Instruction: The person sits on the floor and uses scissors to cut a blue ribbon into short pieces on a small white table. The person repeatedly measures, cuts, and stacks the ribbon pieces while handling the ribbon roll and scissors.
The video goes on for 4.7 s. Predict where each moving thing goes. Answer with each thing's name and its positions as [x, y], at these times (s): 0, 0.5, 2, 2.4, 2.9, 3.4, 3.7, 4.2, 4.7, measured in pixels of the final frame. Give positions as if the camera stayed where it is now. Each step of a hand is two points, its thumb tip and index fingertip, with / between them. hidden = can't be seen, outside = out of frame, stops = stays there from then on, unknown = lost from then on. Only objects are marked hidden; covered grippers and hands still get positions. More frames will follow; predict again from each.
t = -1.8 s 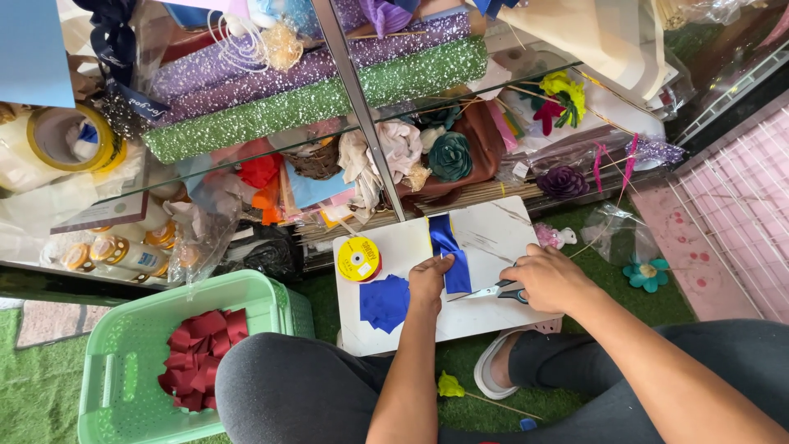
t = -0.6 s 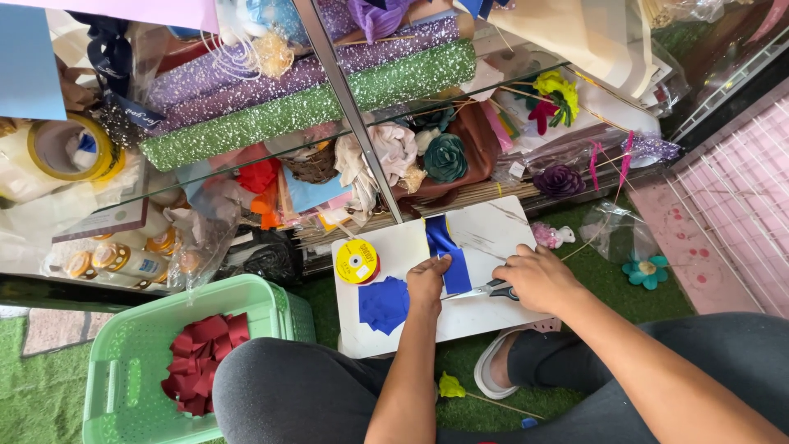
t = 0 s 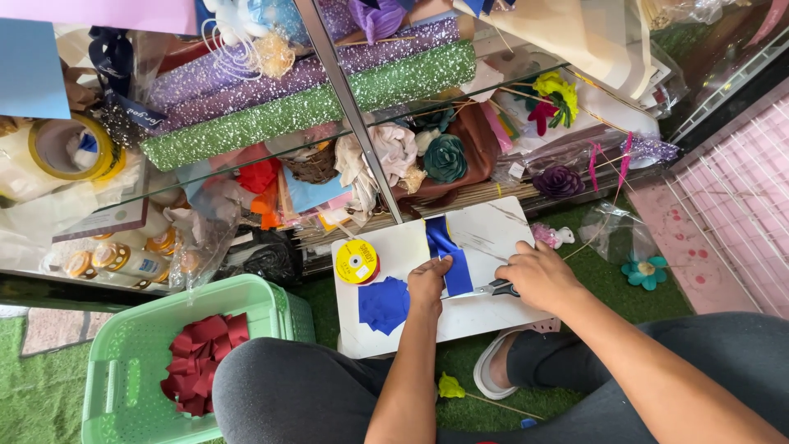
scissors with black and teal handles: [491, 289] [491, 287] [499, 288] [503, 279] [475, 279] stops
left hand: [453, 257]/[451, 260] [454, 257]/[452, 260] [449, 257]/[448, 261] [445, 259]/[445, 263] [436, 261]/[435, 268] [438, 260]/[434, 268] [437, 260]/[432, 269] [436, 259]/[431, 268] [439, 264]/[438, 268]
right hand: [514, 284]/[502, 277] [513, 284]/[503, 274] [525, 273]/[511, 267] [514, 296]/[507, 279] [503, 266]/[488, 263] stops

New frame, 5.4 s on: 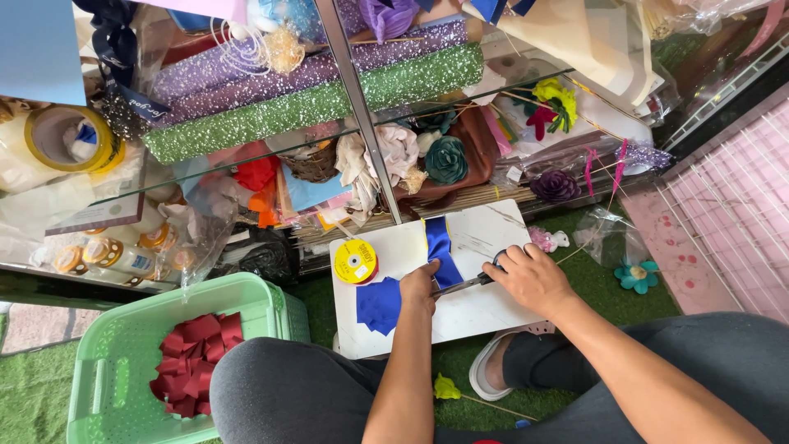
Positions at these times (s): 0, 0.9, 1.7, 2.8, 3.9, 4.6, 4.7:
scissors with black and teal handles: [477, 280] [501, 266] [465, 259] [462, 250] stops
short cut piece of blue ribbon: hidden hidden [449, 292] [437, 291] [403, 309] [373, 301] [373, 301]
left hand: [435, 261]/[434, 266] [437, 264]/[436, 267] [444, 275]/[444, 267] [431, 272]/[434, 271] [394, 284]/[386, 279] [450, 271]/[449, 274] [448, 273]/[445, 276]
right hand: [501, 270]/[490, 265] [522, 254]/[513, 251] [462, 277]/[466, 260] [432, 268]/[449, 272] [445, 269]/[450, 268] [455, 277]/[456, 274] [454, 278]/[456, 274]

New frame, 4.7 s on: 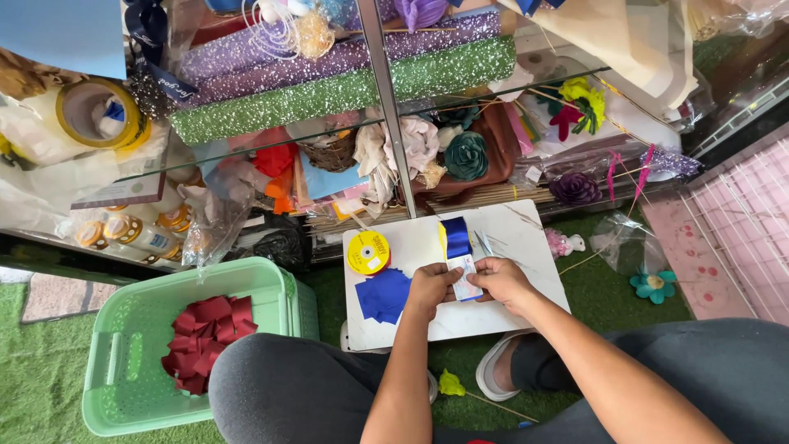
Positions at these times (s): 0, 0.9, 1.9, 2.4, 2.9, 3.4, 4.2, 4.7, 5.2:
blue satin ribbon on its roll: [455, 237] [455, 237] [460, 247] [455, 232] [443, 241] [441, 243] [437, 246] stops
small white printed card: [465, 277] [460, 278] [464, 279] [465, 265] [457, 281] [468, 275] [453, 291] [451, 292] [445, 288]
left hand: [463, 270]/[460, 273] [459, 271]/[455, 273] [456, 256]/[464, 265] [434, 221]/[465, 230] [437, 237]/[451, 245] [448, 247]/[448, 258] [432, 250]/[442, 258] [443, 275]/[438, 262] [439, 270]/[433, 258]
right hand: [469, 275]/[471, 272] [488, 267]/[479, 248] [477, 277]/[472, 275] [479, 270]/[475, 267] [467, 276]/[463, 273] [477, 264]/[473, 259] [453, 282]/[451, 273] [455, 282]/[460, 260] [450, 269]/[446, 267]

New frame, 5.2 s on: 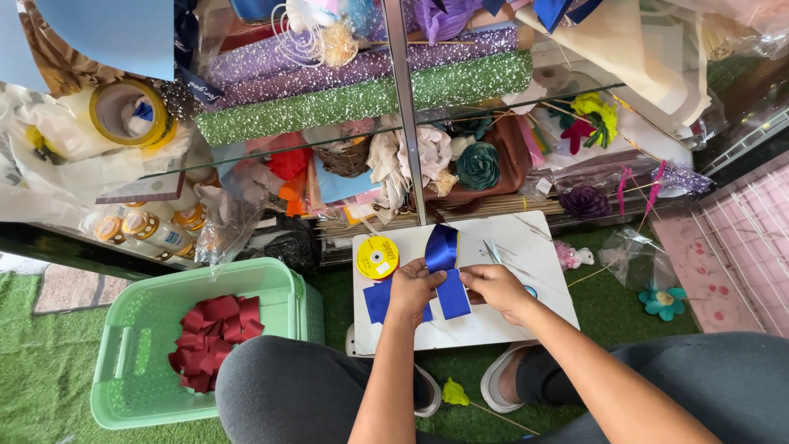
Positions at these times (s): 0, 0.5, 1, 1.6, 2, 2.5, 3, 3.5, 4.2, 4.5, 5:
scissors with black and teal handles: [498, 259] [498, 259] [498, 259] [498, 259] [498, 259] [498, 259] [498, 259] [498, 259] [498, 259] [498, 259] [502, 278]
small white printed card: [452, 295] [451, 291] [448, 283] [455, 276] [456, 274] [462, 273] [475, 266] [480, 273] [478, 268] [471, 258] [454, 248]
left hand: [446, 276]/[441, 264] [444, 274]/[438, 262] [434, 267]/[428, 258] [440, 263]/[431, 259] [438, 263]/[428, 260] [441, 262]/[433, 259] [446, 255]/[437, 275] [491, 285]/[493, 253] [471, 272]/[467, 272] [460, 265]/[458, 264] [450, 257]/[450, 260]
right hand: [457, 275]/[453, 274] [460, 279]/[455, 270] [450, 277]/[460, 260] [451, 293]/[464, 261] [454, 295]/[460, 262] [464, 274]/[466, 278] [486, 269]/[487, 276] [490, 275]/[503, 281] [493, 269]/[494, 269] [502, 235]/[501, 245] [513, 303]/[518, 279]

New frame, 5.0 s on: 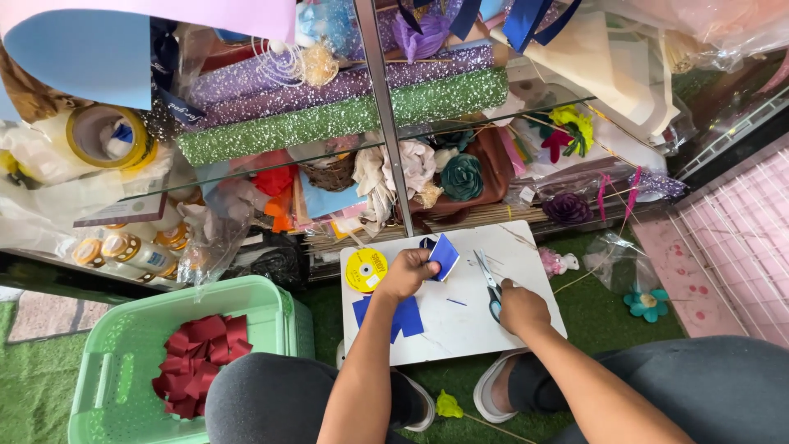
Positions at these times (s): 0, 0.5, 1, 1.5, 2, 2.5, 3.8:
scissors with black and teal handles: [492, 287] [466, 274] [444, 286] [454, 286] [457, 282] [459, 288] [471, 270]
small white printed card: [445, 258] [424, 248] [417, 248] [418, 249] [417, 248] [423, 249] [440, 260]
left hand: [441, 267]/[441, 269] [430, 253]/[433, 262] [419, 257]/[424, 263] [422, 259]/[426, 267] [422, 258]/[424, 267] [427, 258]/[428, 266] [442, 266]/[433, 275]
right hand: [505, 310]/[509, 286] [470, 307]/[463, 288] [456, 313]/[449, 317] [454, 314]/[453, 321] [457, 304]/[449, 314] [449, 311]/[444, 308] [462, 286]/[449, 292]

